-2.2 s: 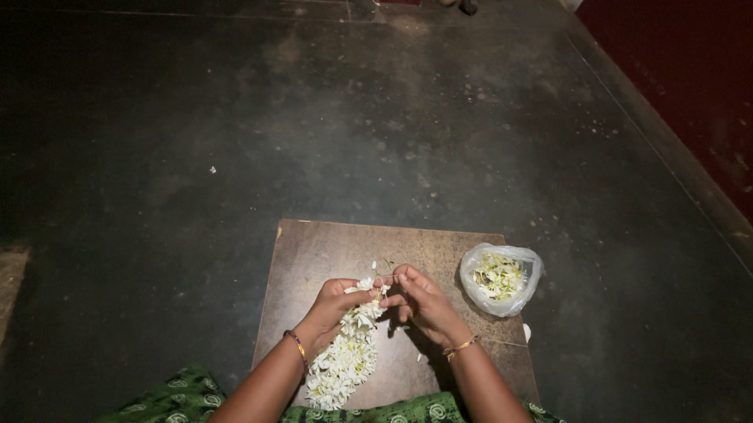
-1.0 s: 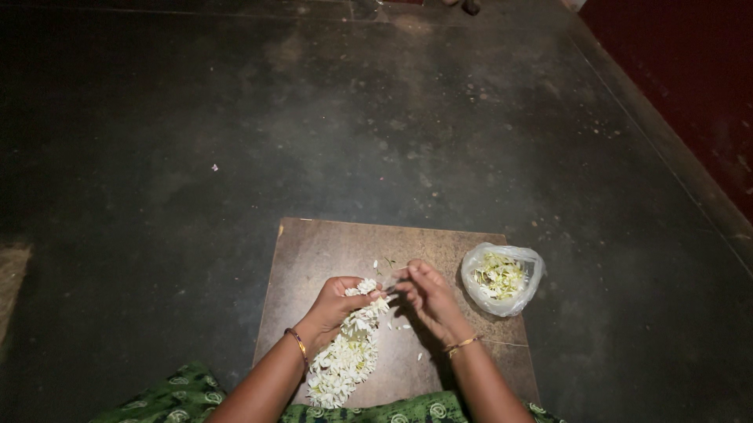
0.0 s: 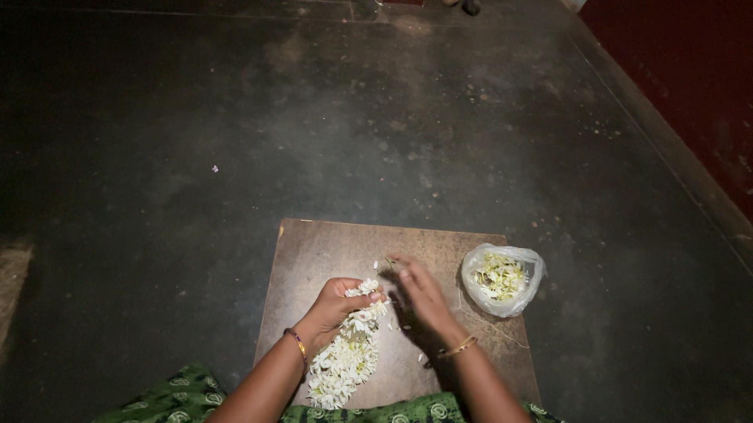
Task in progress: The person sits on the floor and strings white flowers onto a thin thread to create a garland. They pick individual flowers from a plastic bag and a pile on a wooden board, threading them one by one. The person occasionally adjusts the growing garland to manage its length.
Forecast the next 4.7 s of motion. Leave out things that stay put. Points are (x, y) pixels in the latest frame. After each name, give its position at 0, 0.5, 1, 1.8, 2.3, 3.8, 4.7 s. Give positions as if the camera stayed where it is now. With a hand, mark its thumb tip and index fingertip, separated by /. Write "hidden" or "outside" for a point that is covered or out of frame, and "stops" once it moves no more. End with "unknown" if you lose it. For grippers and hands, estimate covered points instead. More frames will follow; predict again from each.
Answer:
white flower garland: (351, 349) (350, 347) (352, 343) (361, 317) (365, 304) (360, 285) (374, 303)
left hand: (378, 299)/(381, 293) (369, 282)/(379, 279) (382, 308)/(383, 277) (372, 294)/(372, 272) (370, 314)/(365, 293) (332, 291)/(336, 268) (355, 314)/(360, 280)
right hand: (402, 273)/(391, 259) (404, 276)/(402, 285) (432, 256)/(425, 265) (473, 243)/(465, 248) (501, 243)/(489, 247) (564, 253)/(550, 258) (515, 264)/(505, 278)

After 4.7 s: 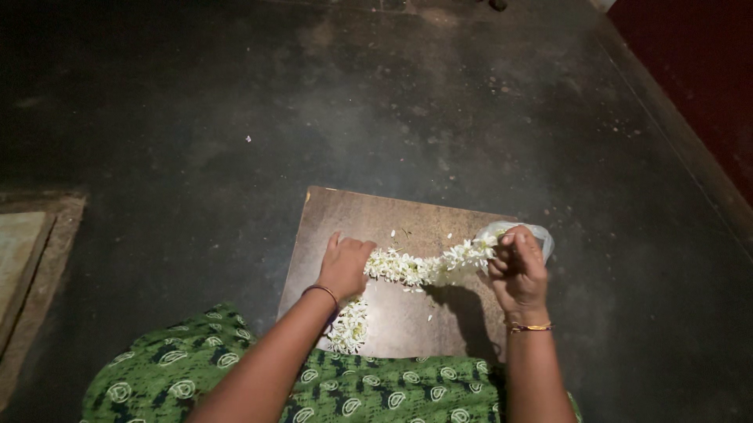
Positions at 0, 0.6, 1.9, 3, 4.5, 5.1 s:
white flower garland: (386, 266) (363, 278) (361, 307) stops
left hand: (366, 279)/(373, 248) (330, 239)/(327, 245) (404, 269)/(410, 261) (391, 262)/(394, 269) (393, 259)/(394, 266) (391, 257)/(395, 257)
right hand: (521, 233)/(511, 246) (508, 251)/(502, 261) (445, 244)/(435, 253) (445, 249)/(445, 246) (437, 241)/(435, 234) (428, 256)/(431, 250)

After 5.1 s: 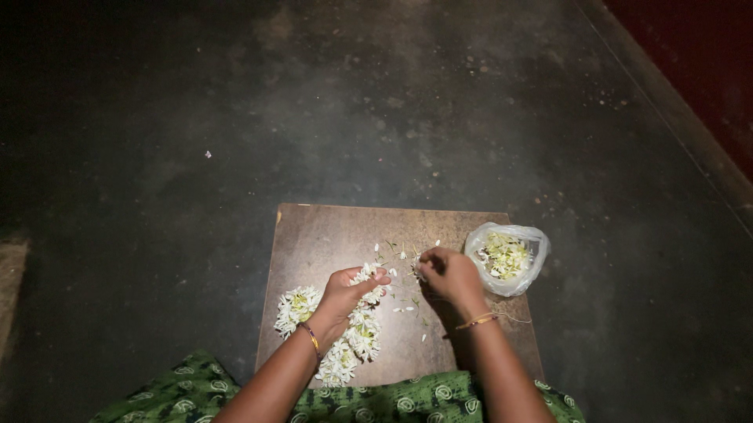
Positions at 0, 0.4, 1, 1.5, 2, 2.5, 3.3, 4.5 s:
small loose white flower: (418, 266) (414, 267) (393, 271) (391, 277) (388, 277) (388, 270) (386, 274) hidden
right hand: (421, 269)/(424, 261) (417, 275)/(411, 268) (396, 270)/(391, 257) (394, 276)/(385, 261) (390, 281)/(387, 258) (397, 270)/(392, 264) (386, 278)/(382, 270) (399, 273)/(397, 282)

